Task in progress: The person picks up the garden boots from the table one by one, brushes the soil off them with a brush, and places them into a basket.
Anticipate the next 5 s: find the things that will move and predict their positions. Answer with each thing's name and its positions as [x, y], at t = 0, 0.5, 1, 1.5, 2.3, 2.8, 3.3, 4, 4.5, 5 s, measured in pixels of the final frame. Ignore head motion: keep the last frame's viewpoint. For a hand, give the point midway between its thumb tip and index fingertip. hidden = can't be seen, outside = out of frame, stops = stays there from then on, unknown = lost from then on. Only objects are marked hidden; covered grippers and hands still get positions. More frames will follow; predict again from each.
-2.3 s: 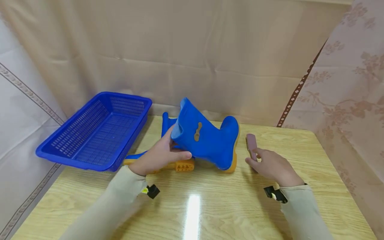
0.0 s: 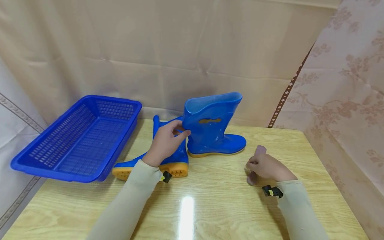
mauve scrubbing brush: [257, 162] [257, 160] [259, 160] [259, 129] [226, 128] [222, 127] [221, 127] [223, 132] stops
right hand: [248, 167] [259, 169] [262, 170] [255, 136] [230, 136] stops

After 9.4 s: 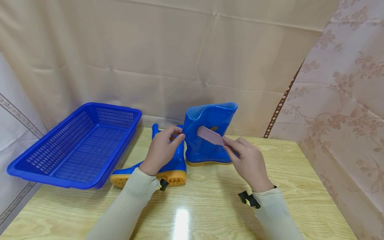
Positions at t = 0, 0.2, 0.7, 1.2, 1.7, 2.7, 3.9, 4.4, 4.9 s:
mauve scrubbing brush: [218, 140] [218, 143] [220, 137] [221, 138] [223, 141] [225, 140] [226, 141] stops
right hand: [224, 144] [223, 146] [226, 142] [227, 143] [228, 144] [230, 144] [232, 144] [235, 143] [235, 146]

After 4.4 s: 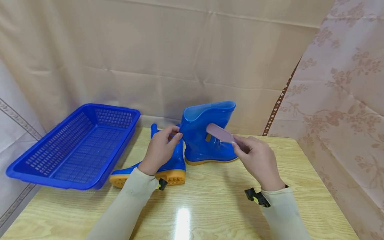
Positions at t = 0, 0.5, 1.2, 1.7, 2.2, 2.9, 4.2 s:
mauve scrubbing brush: [227, 137] [227, 140] [227, 137] [226, 143] [227, 145] [228, 140] [221, 141]
brown clump of soil: [209, 137] [209, 137] [209, 137] [209, 137] [205, 149] [200, 166] [219, 206]
right hand: [234, 142] [233, 145] [233, 142] [232, 146] [232, 150] [234, 144] [228, 147]

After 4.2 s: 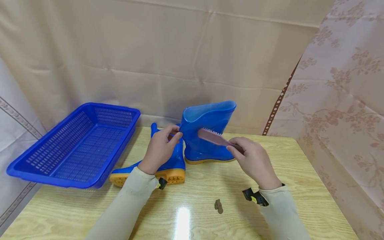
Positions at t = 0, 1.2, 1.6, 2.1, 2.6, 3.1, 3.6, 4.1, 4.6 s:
mauve scrubbing brush: [221, 141] [219, 137] [218, 142] [219, 143] [219, 145] [218, 146] [221, 141] [225, 138] [235, 135]
right hand: [228, 147] [224, 142] [223, 146] [224, 147] [224, 148] [223, 149] [227, 146] [231, 144] [239, 142]

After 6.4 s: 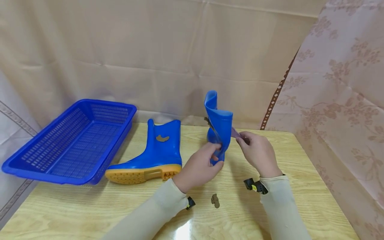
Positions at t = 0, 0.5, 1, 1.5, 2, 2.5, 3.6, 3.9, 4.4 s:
blue rubber boot with yellow sole: [219, 131] [224, 132] [224, 132] [224, 133] [232, 132] [224, 131] [208, 118] [201, 128] [198, 129]
mauve scrubbing brush: [236, 135] [250, 119] [248, 120] [249, 123] [254, 107] [267, 109] [233, 122] [231, 121] [227, 121]
left hand: [223, 154] [204, 131] [212, 116] [221, 121] [219, 120] [209, 120] [198, 112] [191, 120] [185, 121]
right hand: [238, 137] [253, 128] [250, 128] [251, 128] [261, 127] [264, 119] [240, 133] [239, 131] [235, 130]

